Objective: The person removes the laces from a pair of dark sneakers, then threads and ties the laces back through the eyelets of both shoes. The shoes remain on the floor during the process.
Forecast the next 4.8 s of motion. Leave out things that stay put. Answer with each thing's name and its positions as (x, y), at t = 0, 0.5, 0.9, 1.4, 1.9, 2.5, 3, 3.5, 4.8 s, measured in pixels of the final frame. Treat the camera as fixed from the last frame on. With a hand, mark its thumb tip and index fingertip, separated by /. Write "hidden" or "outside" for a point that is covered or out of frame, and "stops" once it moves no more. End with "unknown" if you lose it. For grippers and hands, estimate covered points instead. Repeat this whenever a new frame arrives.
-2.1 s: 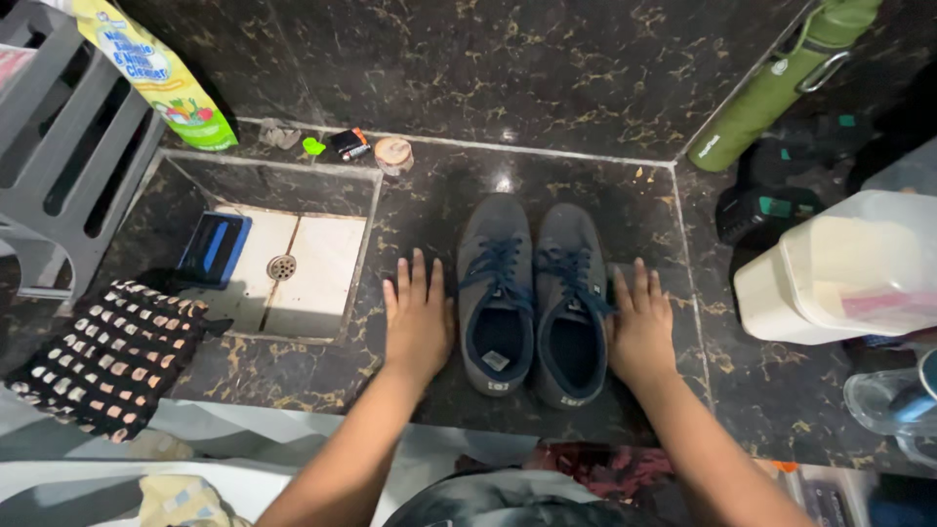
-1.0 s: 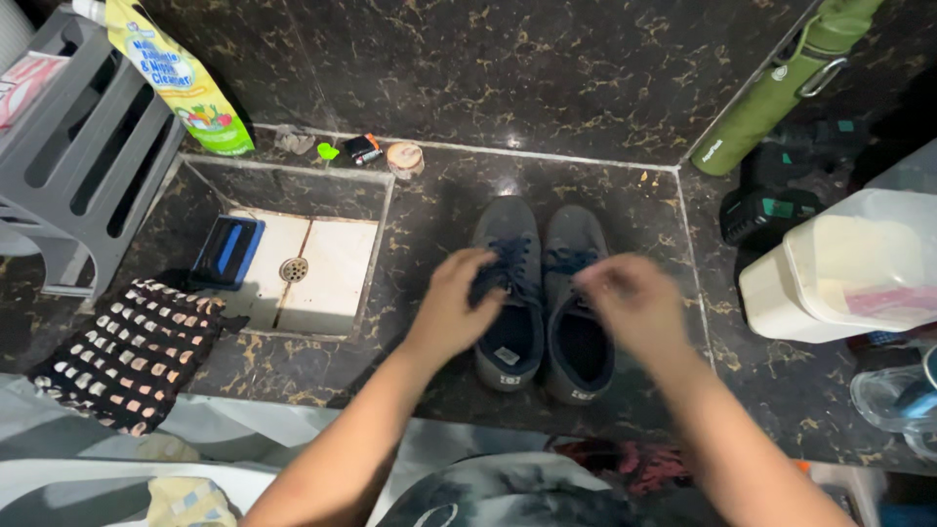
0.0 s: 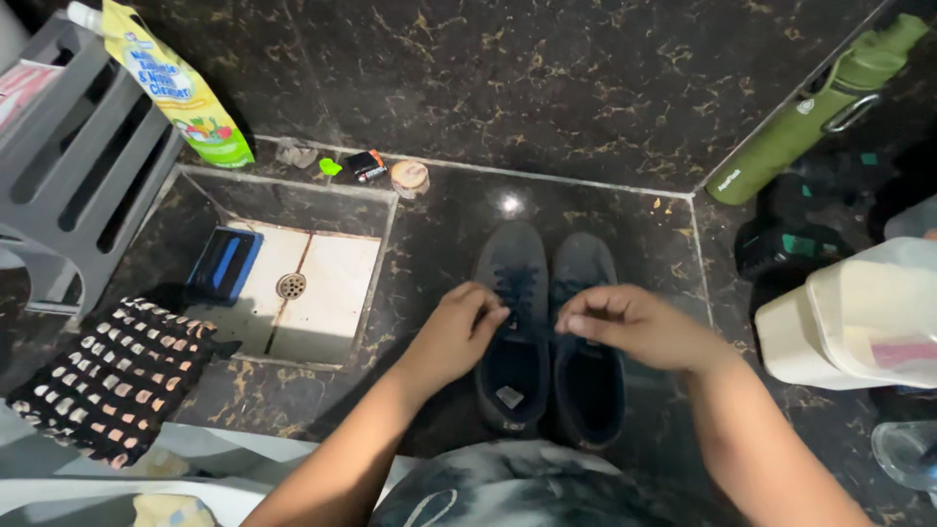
dark gray sneaker: (512, 328) (520, 325) (523, 332) (520, 322) (546, 347) (525, 327) (514, 324) stops
navy blue shoelace: (518, 297) (531, 269) (530, 296) (546, 284) (536, 289) (529, 290) (516, 290) (506, 279) (499, 272)
left hand: (507, 311)/(499, 308) (494, 171)/(536, 172) (526, 331)/(521, 290) (528, 308)/(531, 283) (556, 263)/(551, 216) (514, 329)/(494, 276) (495, 324)/(493, 298) (500, 322)/(481, 310) (442, 226)/(453, 223)
right hand: (573, 325)/(560, 328) (541, 345)/(552, 305) (543, 309)/(550, 306) (708, 225)/(662, 206) (585, 269)/(572, 264) (547, 323)/(573, 267) (566, 320)/(581, 306) (531, 287)/(528, 282) (546, 318)/(562, 290)

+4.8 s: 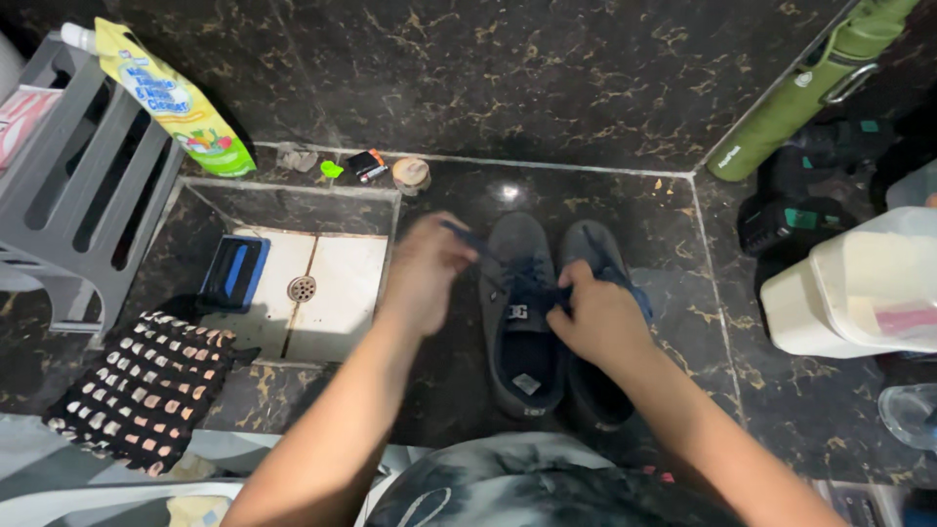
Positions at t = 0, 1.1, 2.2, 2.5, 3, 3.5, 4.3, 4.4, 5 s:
navy blue shoelace: (507, 268) (509, 285) (560, 271) (534, 277) (534, 276) (509, 277) (586, 257) (645, 256) (534, 281)
left hand: (448, 225)/(459, 221) (504, 306)/(486, 276) (519, 318)/(522, 292) (490, 277)/(505, 267) (388, 265)/(390, 269) (496, 302)/(478, 265) (493, 300)/(480, 271) (496, 300)/(485, 268) (520, 304)/(512, 284)
right hand: (556, 310)/(570, 282) (528, 310)/(526, 285) (563, 306)/(575, 258) (556, 303)/(565, 269) (580, 281)/(597, 259) (527, 303)/(522, 285) (757, 219)/(743, 193) (831, 204)/(810, 171) (551, 309)/(561, 275)

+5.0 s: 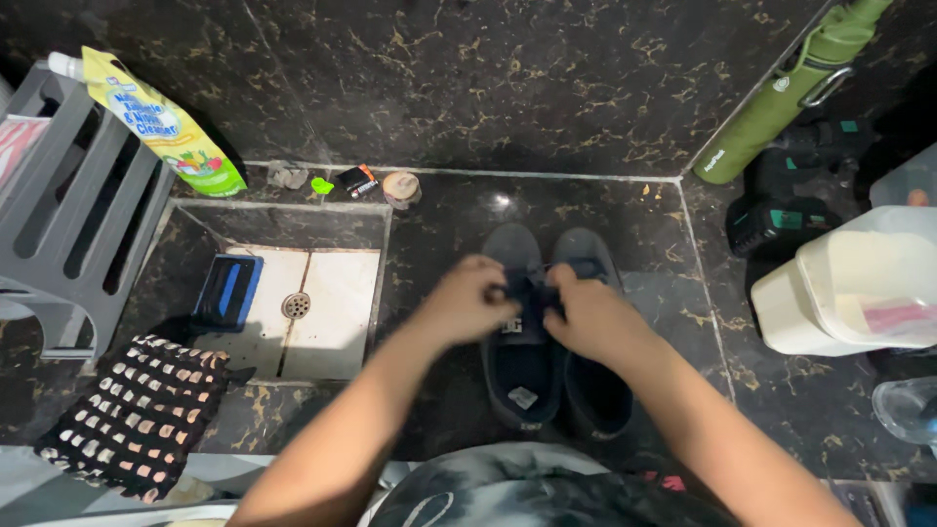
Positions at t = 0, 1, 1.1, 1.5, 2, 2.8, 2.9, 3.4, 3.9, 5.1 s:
navy blue shoelace: (527, 285) (511, 286) (510, 282) (506, 272) (606, 230) (536, 271) (532, 268) (360, 213) (244, 199) (695, 288)
left hand: (514, 309)/(505, 289) (512, 321)/(467, 261) (521, 328)/(488, 271) (485, 307)/(480, 276) (484, 304)/(477, 274) (525, 306)/(520, 278) (522, 282)/(518, 273) (269, 158)/(271, 171) outside (492, 225)/(500, 238)
right hand: (545, 313)/(553, 278) (539, 299)/(534, 273) (530, 298)/(521, 273) (519, 274)/(523, 265) (683, 175)/(683, 184) (542, 330)/(539, 303) (551, 311)/(555, 306) (570, 320)/(565, 295) (567, 316)/(561, 289) (726, 177)/(721, 188)

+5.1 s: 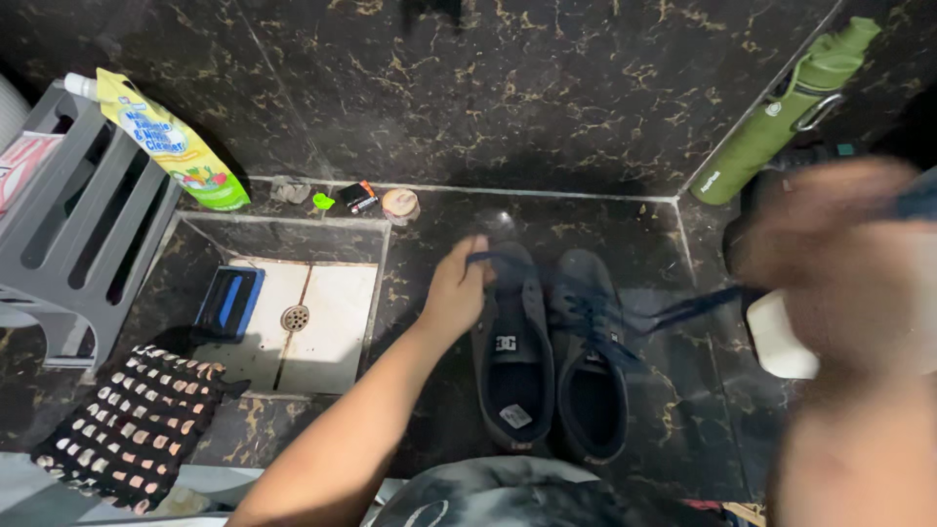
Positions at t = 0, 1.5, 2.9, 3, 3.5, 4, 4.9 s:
navy blue shoelace: (674, 312) (556, 294) (516, 291) (510, 273) (456, 223) (225, 162) (519, 333)
left hand: (481, 247)/(489, 260) (553, 281)/(541, 274) (496, 260)/(500, 259) (489, 226)/(485, 223) (454, 35)/(477, 23) outside/(90, 14) (496, 308)/(464, 272)
right hand: (699, 205)/(696, 214) (556, 282)/(555, 290) (532, 299)/(535, 270) (536, 305)/(543, 269) (529, 274)/(528, 269) (572, 297)/(563, 288) (562, 365)/(564, 310)

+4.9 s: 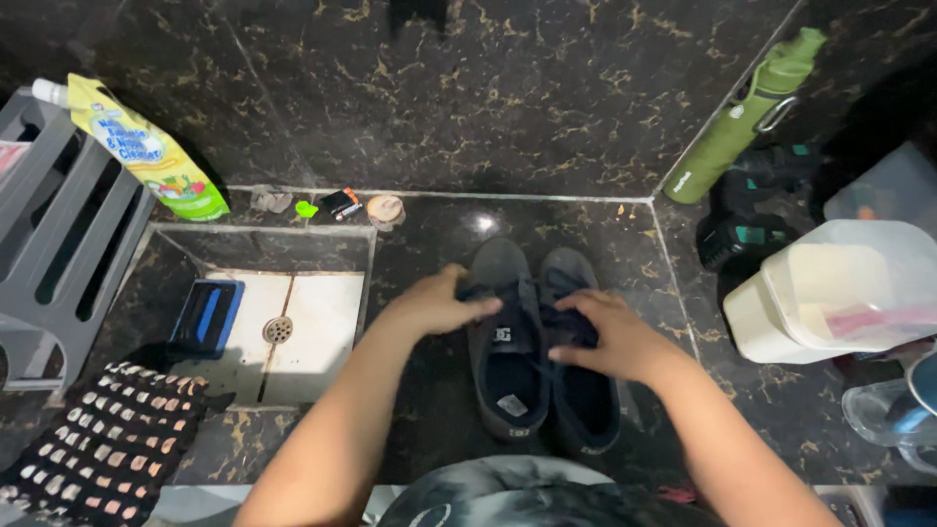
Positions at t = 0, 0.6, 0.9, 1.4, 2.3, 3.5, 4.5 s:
dark gray sneaker: (507, 340) (497, 334) (487, 338) (504, 350) stops
dark gray sneaker: (578, 348) (578, 339) (596, 337) (598, 341) (597, 340) (590, 344) (586, 347)
navy blue shoelace: (527, 322) (527, 322) (527, 322) (527, 322) (520, 317) (479, 306) (479, 306)
navy blue shoelace: (564, 303) (564, 303) (564, 303) (581, 292) (590, 305) (629, 294) (595, 321)
left hand: (492, 309)/(457, 275) (466, 353)/(491, 293) (465, 362)/(473, 292) (557, 330)/(548, 261) (528, 328)/(516, 326) (687, 170)/(699, 176) (581, 348)/(592, 323)
right hand: (559, 361)/(559, 307) (608, 352)/(616, 312) (619, 345)/(630, 304) (591, 316)/(597, 286) (601, 332)/(617, 288) (604, 340)/(606, 296) (597, 361)/(594, 310)

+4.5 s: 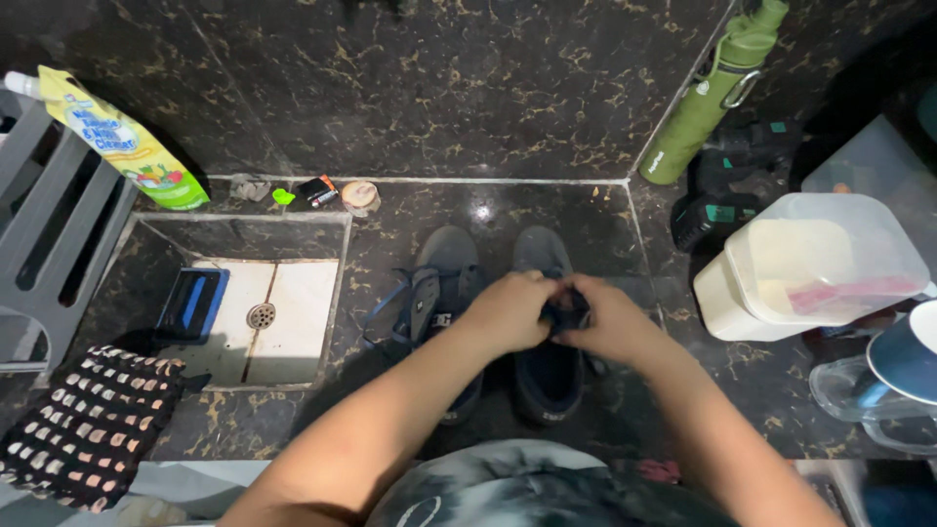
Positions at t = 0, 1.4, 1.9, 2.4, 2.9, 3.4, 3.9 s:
dark gray sneaker: (546, 325) (525, 337) (528, 342) (524, 333) (531, 322) (531, 322) (505, 333)
navy blue shoelace: (561, 300) (564, 302) (567, 305) (553, 294) (559, 266) (557, 256) (528, 277)
left hand: (545, 327)/(556, 302) (574, 292)/(567, 294) (577, 293)/(563, 304) (547, 290)/(522, 298) (544, 266)/(541, 294) (561, 204)/(589, 214) (523, 230)/(552, 237)
right hand: (562, 340)/(559, 289) (547, 320)/(546, 298) (567, 316)/(557, 305) (558, 308)/(560, 307) (574, 254)/(565, 273) (552, 278)/(546, 287) (525, 321)/(540, 311)

